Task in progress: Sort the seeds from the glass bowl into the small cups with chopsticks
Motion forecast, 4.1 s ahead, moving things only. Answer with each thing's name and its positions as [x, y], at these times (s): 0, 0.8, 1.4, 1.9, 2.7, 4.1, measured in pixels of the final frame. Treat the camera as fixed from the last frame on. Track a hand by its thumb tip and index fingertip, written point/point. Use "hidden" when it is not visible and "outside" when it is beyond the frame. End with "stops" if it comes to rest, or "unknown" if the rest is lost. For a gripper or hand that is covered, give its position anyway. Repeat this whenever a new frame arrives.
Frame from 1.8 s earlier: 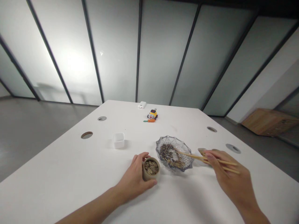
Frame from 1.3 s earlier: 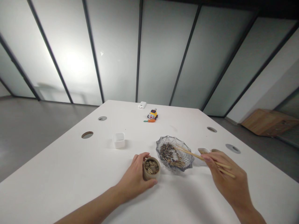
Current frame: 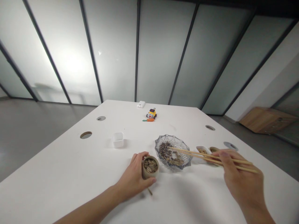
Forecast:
pair of wooden chopsticks: [213, 159] [208, 161] [207, 158] [203, 168] [195, 189] [215, 162]
right hand: [218, 151]/[210, 156] [204, 155]/[202, 160] [222, 149]/[215, 156] unknown

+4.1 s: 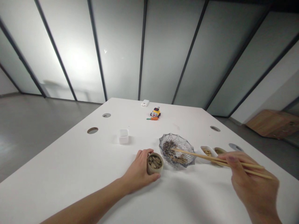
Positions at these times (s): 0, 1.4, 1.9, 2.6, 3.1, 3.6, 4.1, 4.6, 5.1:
pair of wooden chopsticks: [220, 161] [205, 161] [213, 157] [205, 159] [204, 163] [208, 165] [203, 166] [200, 165] [202, 163]
right hand: [226, 154]/[219, 157] [193, 157]/[193, 162] [206, 149]/[203, 152] [199, 152]/[197, 151] [194, 158]/[192, 162] [199, 160]/[196, 164] [195, 162]/[192, 167] [195, 163]/[191, 166] [201, 159]/[195, 162]

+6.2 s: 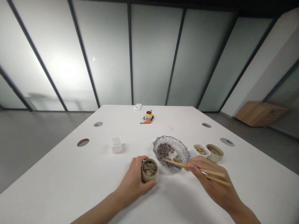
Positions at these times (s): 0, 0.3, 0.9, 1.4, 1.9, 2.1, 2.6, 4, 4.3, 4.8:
pair of wooden chopsticks: [196, 169] [198, 167] [201, 165] [196, 168] [192, 170] [198, 166] [206, 179] [199, 177] [197, 173] [199, 167]
small round beige cup of sunflower seeds: [150, 170] [150, 171] [150, 171] [150, 171] [150, 171] [150, 170] [148, 167] [147, 165] [150, 169] [150, 169]
left hand: [150, 183]/[149, 161] [151, 183]/[149, 161] [151, 183]/[149, 161] [150, 183]/[149, 161] [151, 183]/[149, 161] [151, 183]/[149, 160] [150, 180]/[145, 157] [149, 177]/[145, 155] [150, 182]/[148, 158] [150, 181]/[149, 159]
right hand: [190, 164]/[187, 169] [193, 162]/[189, 166] [198, 159]/[192, 163] [190, 165]/[187, 169] [186, 169]/[184, 173] [194, 163]/[189, 165] [204, 172]/[194, 178] [199, 174]/[192, 176] [195, 165]/[190, 169] [189, 165]/[188, 165]

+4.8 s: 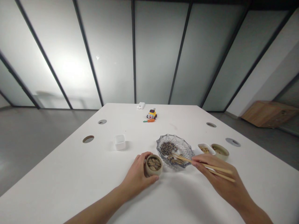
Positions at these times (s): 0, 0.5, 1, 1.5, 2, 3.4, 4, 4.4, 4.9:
pair of wooden chopsticks: [204, 166] [208, 163] [209, 158] [209, 157] [201, 163] [196, 160] [209, 161] [216, 161] [201, 167]
right hand: [194, 163]/[192, 163] [201, 159]/[197, 160] [203, 149]/[200, 152] [205, 148]/[200, 150] [194, 159]/[192, 162] [192, 159]/[189, 159] unknown

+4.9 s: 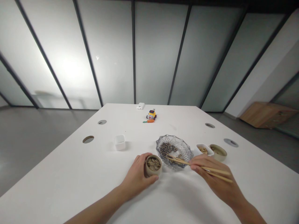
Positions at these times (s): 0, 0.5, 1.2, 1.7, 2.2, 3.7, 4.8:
pair of wooden chopsticks: [200, 167] [201, 166] [202, 168] [209, 163] [222, 157] [209, 162] [206, 166]
right hand: [191, 165]/[191, 169] [195, 162]/[192, 166] [195, 165]/[192, 169] [207, 159]/[199, 160] [226, 143]/[215, 145] [200, 154]/[196, 158] [195, 159]/[191, 163]

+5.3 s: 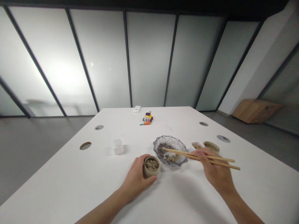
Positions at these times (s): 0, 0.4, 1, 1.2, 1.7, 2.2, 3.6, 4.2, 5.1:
pair of wooden chopsticks: [201, 157] [208, 158] [202, 162] [202, 161] [200, 159] [201, 161] [208, 156] [197, 158] [198, 158]
right hand: [196, 149]/[192, 155] [204, 149]/[197, 156] [194, 155]/[191, 159] [193, 155]/[191, 159] [192, 154]/[190, 158] [191, 155]/[190, 159] [206, 148]/[199, 152] [190, 154]/[189, 156] [191, 154]/[189, 156]

